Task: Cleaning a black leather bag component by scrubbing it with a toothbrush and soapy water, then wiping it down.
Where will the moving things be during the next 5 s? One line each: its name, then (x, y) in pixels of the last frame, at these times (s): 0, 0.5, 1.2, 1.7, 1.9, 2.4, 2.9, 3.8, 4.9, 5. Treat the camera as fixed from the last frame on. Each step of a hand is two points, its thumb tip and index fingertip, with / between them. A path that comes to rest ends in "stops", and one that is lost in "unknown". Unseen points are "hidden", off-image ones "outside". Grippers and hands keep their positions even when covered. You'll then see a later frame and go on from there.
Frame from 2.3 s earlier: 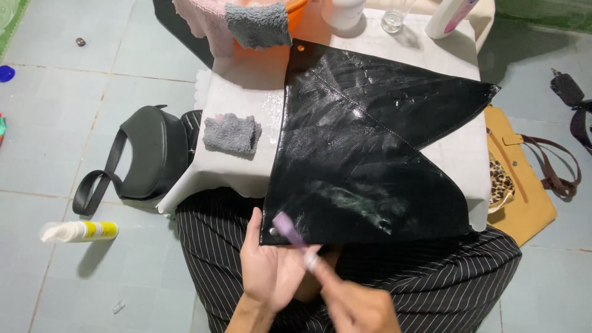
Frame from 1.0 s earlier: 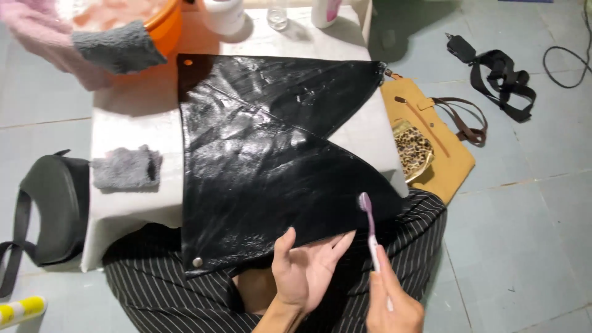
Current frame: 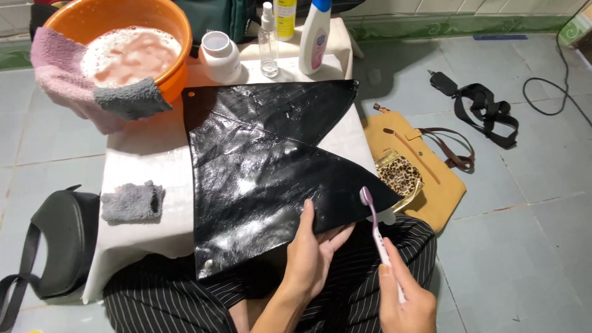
purple and white toothbrush: (378, 238) (375, 223) (346, 200) (312, 210) (365, 216) (367, 236) (358, 248) (377, 223) (348, 251) (376, 236)
black leather bag panel: (273, 171) (263, 177) (268, 179) (269, 175) (264, 175) (261, 171) stops
left hand: (306, 204)/(340, 204) (292, 216)/(335, 210) (304, 219)/(346, 221) (300, 219)/(344, 227) (298, 218)/(338, 210) (309, 214)/(346, 225) (327, 207)/(363, 217) (327, 203)/(369, 210) (332, 203)/(370, 213) (327, 204)/(369, 214)
right hand: (384, 276)/(386, 247) (380, 258)/(384, 228) (359, 227)/(358, 195) (339, 245)/(321, 206) (375, 252)/(375, 220) (370, 271)/(373, 237) (378, 278)/(377, 242) (389, 259)/(387, 225) (364, 290)/(357, 256) (380, 275)/(384, 246)

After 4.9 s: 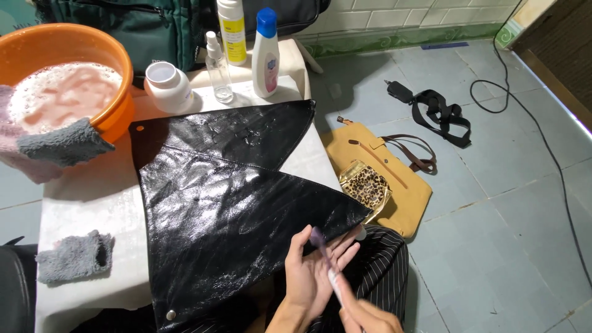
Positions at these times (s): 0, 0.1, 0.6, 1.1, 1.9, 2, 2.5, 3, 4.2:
purple and white toothbrush: (331, 273) (358, 253) (355, 238) (342, 253) (327, 261) (351, 247) (329, 256) (306, 289) (344, 237)
left hand: (309, 228)/(349, 232) (304, 229)/(348, 234) (300, 229)/(355, 232) (275, 256)/(331, 255) (264, 264)/(279, 296) (270, 265)/(268, 302) (268, 261)/(275, 295) (272, 257)/(293, 273) (270, 263)/(304, 244)
right hand: (351, 313)/(341, 278) (366, 294)/(367, 263) (363, 276)/(361, 243) (354, 291)/(348, 252) (343, 299)/(338, 264) (360, 286)/(361, 254) (348, 295)/(344, 260) (331, 330)/(317, 292) (361, 274)/(356, 242)

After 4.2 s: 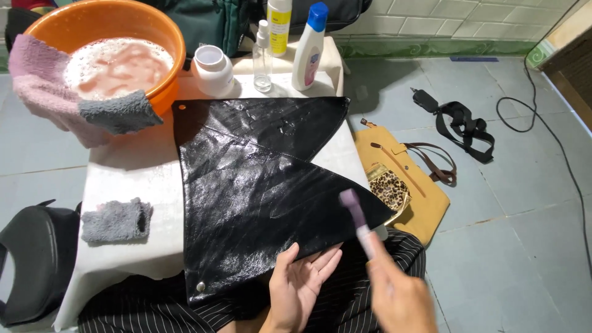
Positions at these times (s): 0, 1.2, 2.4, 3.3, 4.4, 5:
purple and white toothbrush: (364, 232) (328, 209) (297, 192) (259, 306) (292, 295) (352, 251)
left hand: (293, 248)/(326, 234) (242, 272)/(261, 247) (207, 272)/(236, 245) (190, 277)/(238, 247) (262, 260)/(290, 251) (288, 244)/(321, 236)
right hand: (378, 269)/(375, 238) (350, 243)/(340, 214) (317, 224)/(310, 194) (304, 283)/(332, 292) (359, 279)/(359, 242) (357, 292)/(360, 267)

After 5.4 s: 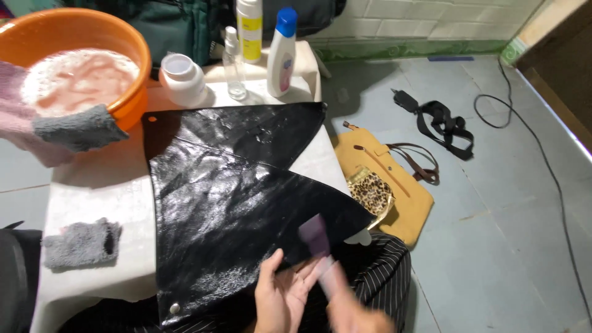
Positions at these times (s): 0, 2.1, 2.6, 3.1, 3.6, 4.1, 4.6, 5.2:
purple and white toothbrush: (327, 265) hidden (337, 250) (335, 239) (311, 237) (274, 212) (265, 157) (298, 142)
black leather bag panel: (240, 202) (260, 196) (256, 199) (247, 199) (257, 199) (260, 197) (249, 198) (244, 187)
left hand: (277, 255)/(307, 243) (287, 251)/(308, 242) (276, 257)/(303, 248) (222, 274)/(248, 260) (228, 202)/(215, 165) (224, 194)/(218, 164) stops

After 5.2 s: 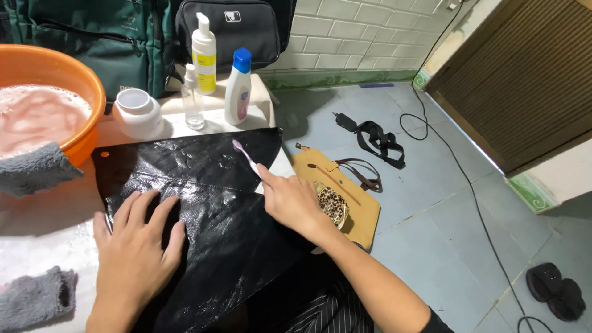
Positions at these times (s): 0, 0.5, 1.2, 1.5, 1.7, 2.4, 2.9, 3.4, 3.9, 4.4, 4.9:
purple and white toothbrush: (253, 165) (257, 159) (222, 203) (240, 203) (255, 171) (215, 160) (188, 177) (180, 194) (209, 214) (201, 219) (230, 218)
black leather bag panel: (204, 215) (209, 223) (209, 225) (209, 227) (210, 227) (211, 223) (217, 223) (217, 225) (218, 222) (219, 220) (217, 224)
left hand: (181, 228)/(171, 196) (179, 223)/(172, 197) (182, 225)/(166, 199) (181, 223)/(169, 199) (180, 223)/(170, 200) (180, 222)/(158, 199) (134, 232)/(119, 196) (137, 233)/(121, 207) (141, 229)/(121, 208) (135, 236)/(123, 207) (135, 235)/(119, 210)
right hand: (271, 186)/(261, 169) (266, 177)/(259, 161) (249, 228)/(233, 210) (264, 226)/(250, 210) (271, 195)/(263, 173) (228, 181)/(227, 170) (210, 201)/(198, 181) (209, 214)/(185, 193) (237, 235)/(216, 205) (231, 241)/(205, 216) (258, 237)/(238, 216)

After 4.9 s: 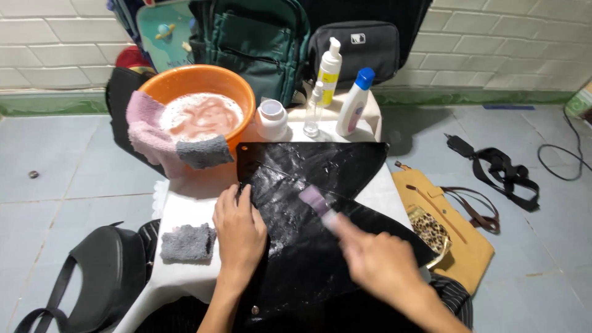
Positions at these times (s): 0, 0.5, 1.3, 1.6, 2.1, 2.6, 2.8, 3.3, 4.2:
purple and white toothbrush: (328, 217) (316, 247) (359, 255) (381, 257) (388, 241) (357, 232) (345, 225) (338, 207) (345, 190)
black leather bag panel: (314, 220) (318, 219) (319, 217) (316, 217) (315, 217) (312, 217) (312, 216) (311, 215) (307, 211)
right hand: (351, 242)/(335, 217) (340, 274)/(324, 245) (380, 291)/(370, 261) (395, 294)/(387, 258) (399, 273)/(398, 248) (373, 264)/(368, 241) (361, 251)/(354, 226) (357, 234)/(344, 217) (363, 211)/(350, 207)

